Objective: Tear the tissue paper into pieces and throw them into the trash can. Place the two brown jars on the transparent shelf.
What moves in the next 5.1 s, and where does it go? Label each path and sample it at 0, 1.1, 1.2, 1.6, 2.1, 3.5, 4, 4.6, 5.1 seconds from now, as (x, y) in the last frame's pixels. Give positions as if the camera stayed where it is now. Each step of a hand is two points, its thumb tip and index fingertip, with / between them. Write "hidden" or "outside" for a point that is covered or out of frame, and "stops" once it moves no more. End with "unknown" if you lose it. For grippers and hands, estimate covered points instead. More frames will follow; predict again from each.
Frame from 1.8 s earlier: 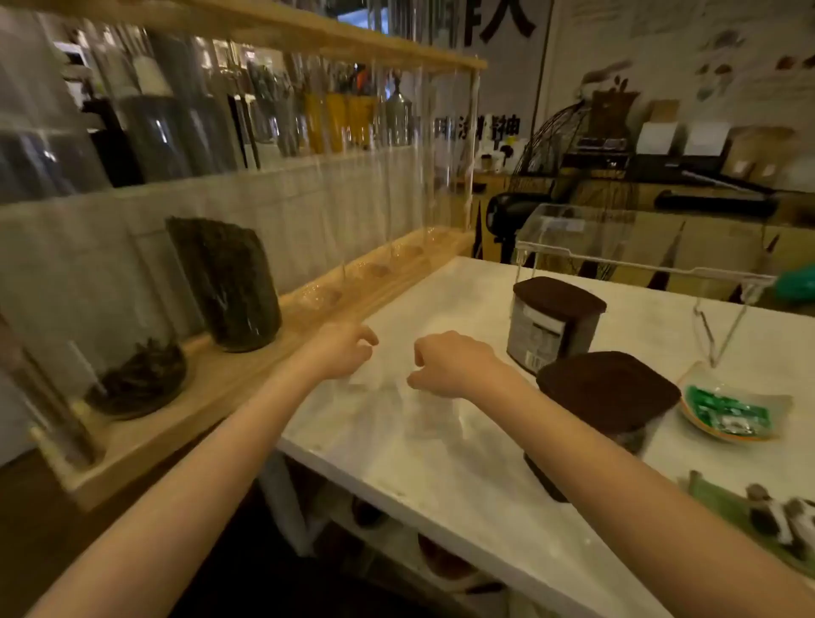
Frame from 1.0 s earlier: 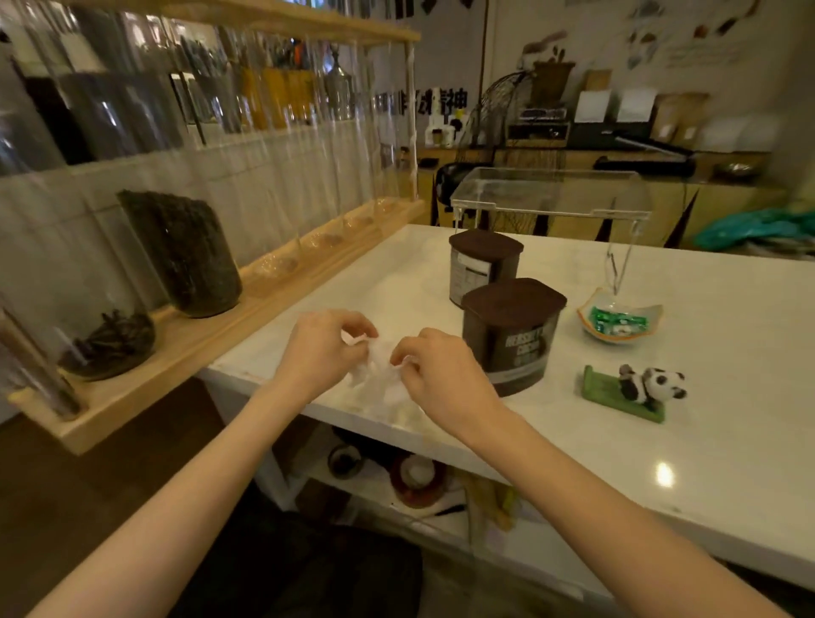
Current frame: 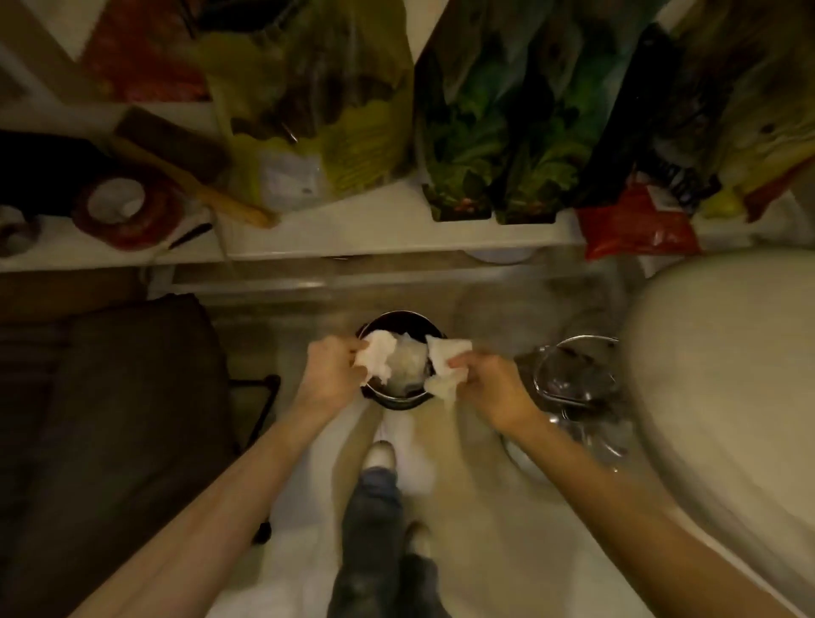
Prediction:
white tissue paper: (379, 356) (404, 352) (406, 351) (419, 380) hidden hidden hidden hidden hidden
left hand: (364, 369)/(366, 346) (390, 363)/(386, 346) (391, 355)/(384, 336) (396, 257)/(381, 220) unknown
right hand: (461, 389)/(447, 367) (422, 361)/(424, 348) (425, 355)/(426, 346) (449, 274)/(449, 238) unknown

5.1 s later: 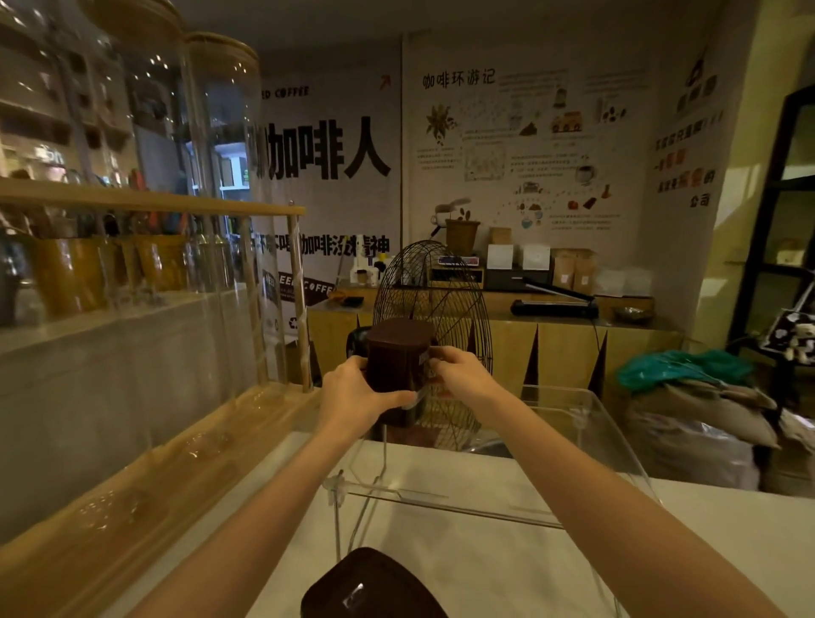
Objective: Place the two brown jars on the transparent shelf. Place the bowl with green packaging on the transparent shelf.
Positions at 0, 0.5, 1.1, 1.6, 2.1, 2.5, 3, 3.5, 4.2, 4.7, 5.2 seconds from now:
brown cocoa jar: (372, 593) (372, 593) (372, 593) (372, 593) outside outside (451, 421) (469, 396) (457, 380) (457, 378) (454, 372)
left hand: (418, 395)/(378, 365) (416, 397)/(378, 365) (370, 431)/(364, 366) outside/(308, 556) outside/(357, 595) outside/(360, 567) (438, 460)/(437, 382) (462, 403)/(452, 363) (446, 375)/(427, 352) (452, 365)/(427, 367) (538, 497)/(500, 426)
right hand: (434, 360)/(426, 350) (425, 372)/(425, 357) (450, 553)/(413, 481) outside/(401, 583) outside/(409, 596) outside/(400, 571) (464, 427)/(479, 344) (475, 392)/(492, 349) (470, 382)/(488, 334) (464, 408)/(483, 350) outside/(569, 596)

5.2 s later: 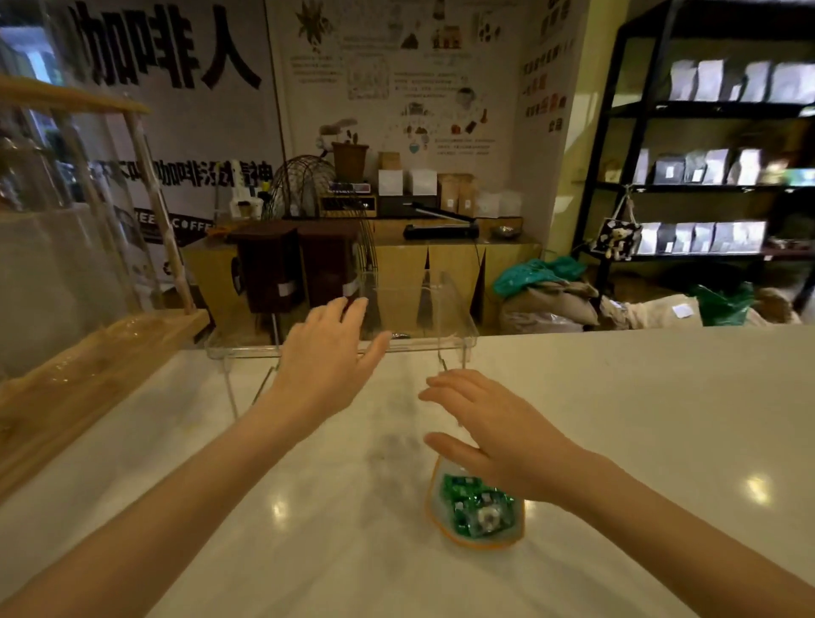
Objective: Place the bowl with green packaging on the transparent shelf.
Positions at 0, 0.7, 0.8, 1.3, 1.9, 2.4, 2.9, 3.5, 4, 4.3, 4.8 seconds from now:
small bowl with green packets: (478, 505) (472, 483) (473, 484) (467, 440) (442, 268) (428, 273) (421, 282) stops
left hand: (387, 329)/(360, 288) (459, 514)/(450, 483) (450, 513)/(449, 490) (453, 477)/(446, 459) (424, 257)/(423, 260) (421, 264)/(421, 265) (415, 275)/(413, 279) (412, 270)/(411, 283) (436, 284)/(420, 259) (465, 336)/(450, 292) (505, 549)/(503, 491)
right hand: (419, 430)/(407, 384) (507, 464)/(492, 452) (515, 459)/(494, 454) (513, 407)/(486, 410) (470, 229)/(469, 234) (459, 235)/(452, 235) (448, 254)/(444, 250) (444, 263)/(444, 252) (473, 322)/(472, 291) (516, 436)/(505, 386) outside/(533, 588)

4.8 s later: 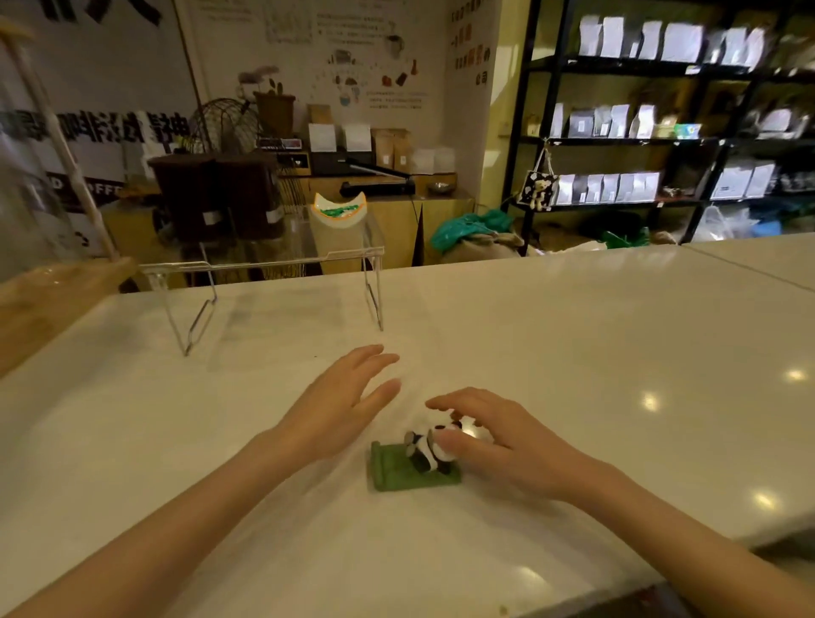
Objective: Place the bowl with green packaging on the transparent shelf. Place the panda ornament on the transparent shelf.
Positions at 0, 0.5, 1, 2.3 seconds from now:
panda ornament on green base: (423, 456) (424, 458) (411, 398) (348, 224)
left hand: (399, 379)/(402, 350) (414, 496)/(406, 451) (398, 430)/(393, 395) (333, 234)/(329, 221)
right hand: (434, 428)/(418, 399) (440, 449)/(429, 428) (429, 385)/(421, 368) (357, 207)/(358, 195)

